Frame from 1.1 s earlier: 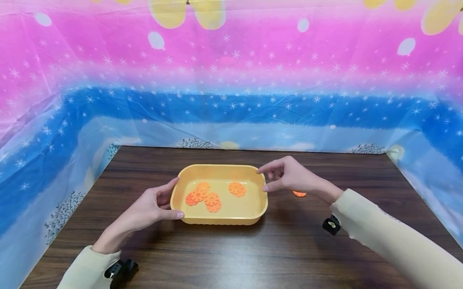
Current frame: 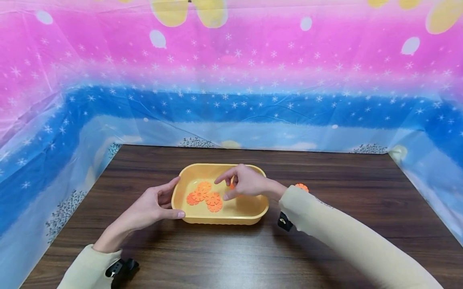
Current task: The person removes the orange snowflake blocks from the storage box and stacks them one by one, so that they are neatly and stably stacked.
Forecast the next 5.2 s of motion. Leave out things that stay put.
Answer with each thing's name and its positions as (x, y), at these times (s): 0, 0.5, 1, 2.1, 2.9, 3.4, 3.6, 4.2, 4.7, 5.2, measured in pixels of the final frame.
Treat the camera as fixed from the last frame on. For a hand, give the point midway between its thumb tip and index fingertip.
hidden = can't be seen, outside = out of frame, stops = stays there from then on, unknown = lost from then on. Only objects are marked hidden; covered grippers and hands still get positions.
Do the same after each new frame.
orange snowflake block: (213, 198) (213, 198) (213, 198) (213, 198) (213, 197) (213, 193) (215, 190) (232, 183) (253, 178) (277, 179)
right hand: (216, 189) (211, 194) (209, 196) (211, 196) (210, 196) (210, 192) (213, 189) (227, 182) (247, 177) (271, 178)

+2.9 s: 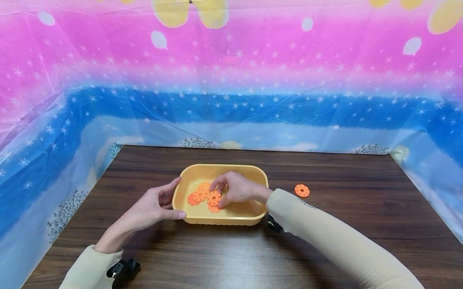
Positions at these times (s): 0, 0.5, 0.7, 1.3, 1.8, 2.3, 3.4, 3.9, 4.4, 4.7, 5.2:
orange snowflake block: (214, 197) (214, 194) (216, 191) (233, 184) (254, 179) (279, 180) (304, 188) stops
right hand: (211, 197) (211, 192) (214, 190) (228, 182) (248, 178) (272, 179) (298, 185) stops

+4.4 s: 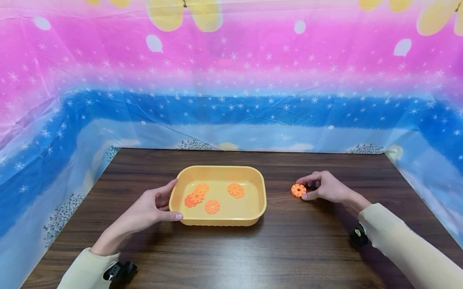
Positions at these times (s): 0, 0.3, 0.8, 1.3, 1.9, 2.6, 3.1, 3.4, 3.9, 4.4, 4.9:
right hand: (292, 188) (292, 188) (292, 188) (292, 187) (269, 185) (229, 192) (212, 199) (209, 202) stops

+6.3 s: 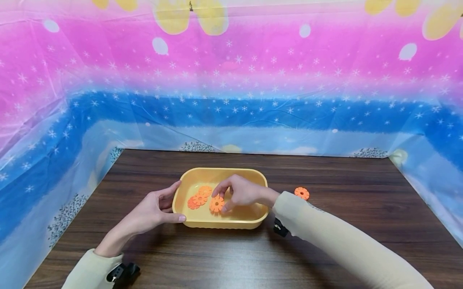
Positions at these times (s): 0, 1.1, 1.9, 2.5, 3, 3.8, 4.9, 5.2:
orange snowflake block: (218, 204) (231, 187) (268, 184) (290, 189) (302, 192) stops
right hand: (214, 202) (227, 186) (262, 183) (284, 188) (295, 190) stops

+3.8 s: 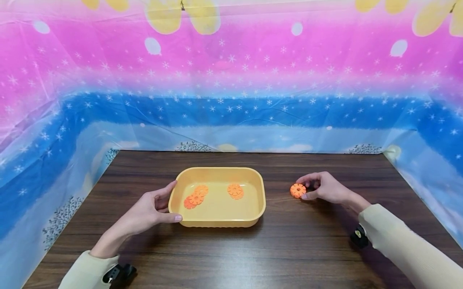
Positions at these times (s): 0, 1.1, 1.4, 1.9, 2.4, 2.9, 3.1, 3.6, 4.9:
right hand: (292, 188) (291, 188) (292, 188) (284, 184) (257, 185) (230, 188) (225, 182) (201, 179) (194, 196)

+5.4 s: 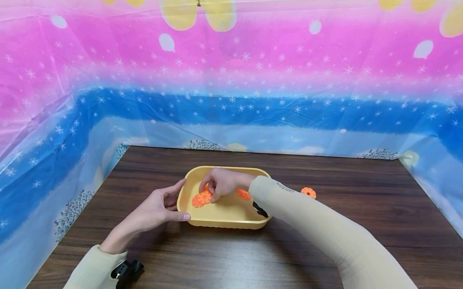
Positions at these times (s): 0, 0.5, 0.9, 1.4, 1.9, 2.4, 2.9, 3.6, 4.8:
orange snowflake block: (204, 197) (203, 199) (203, 195) (202, 190) (207, 181) (227, 177) (258, 178) (299, 188) (309, 193)
right hand: (203, 195) (202, 197) (201, 193) (200, 188) (206, 179) (224, 176) (254, 177) (293, 186) (303, 191)

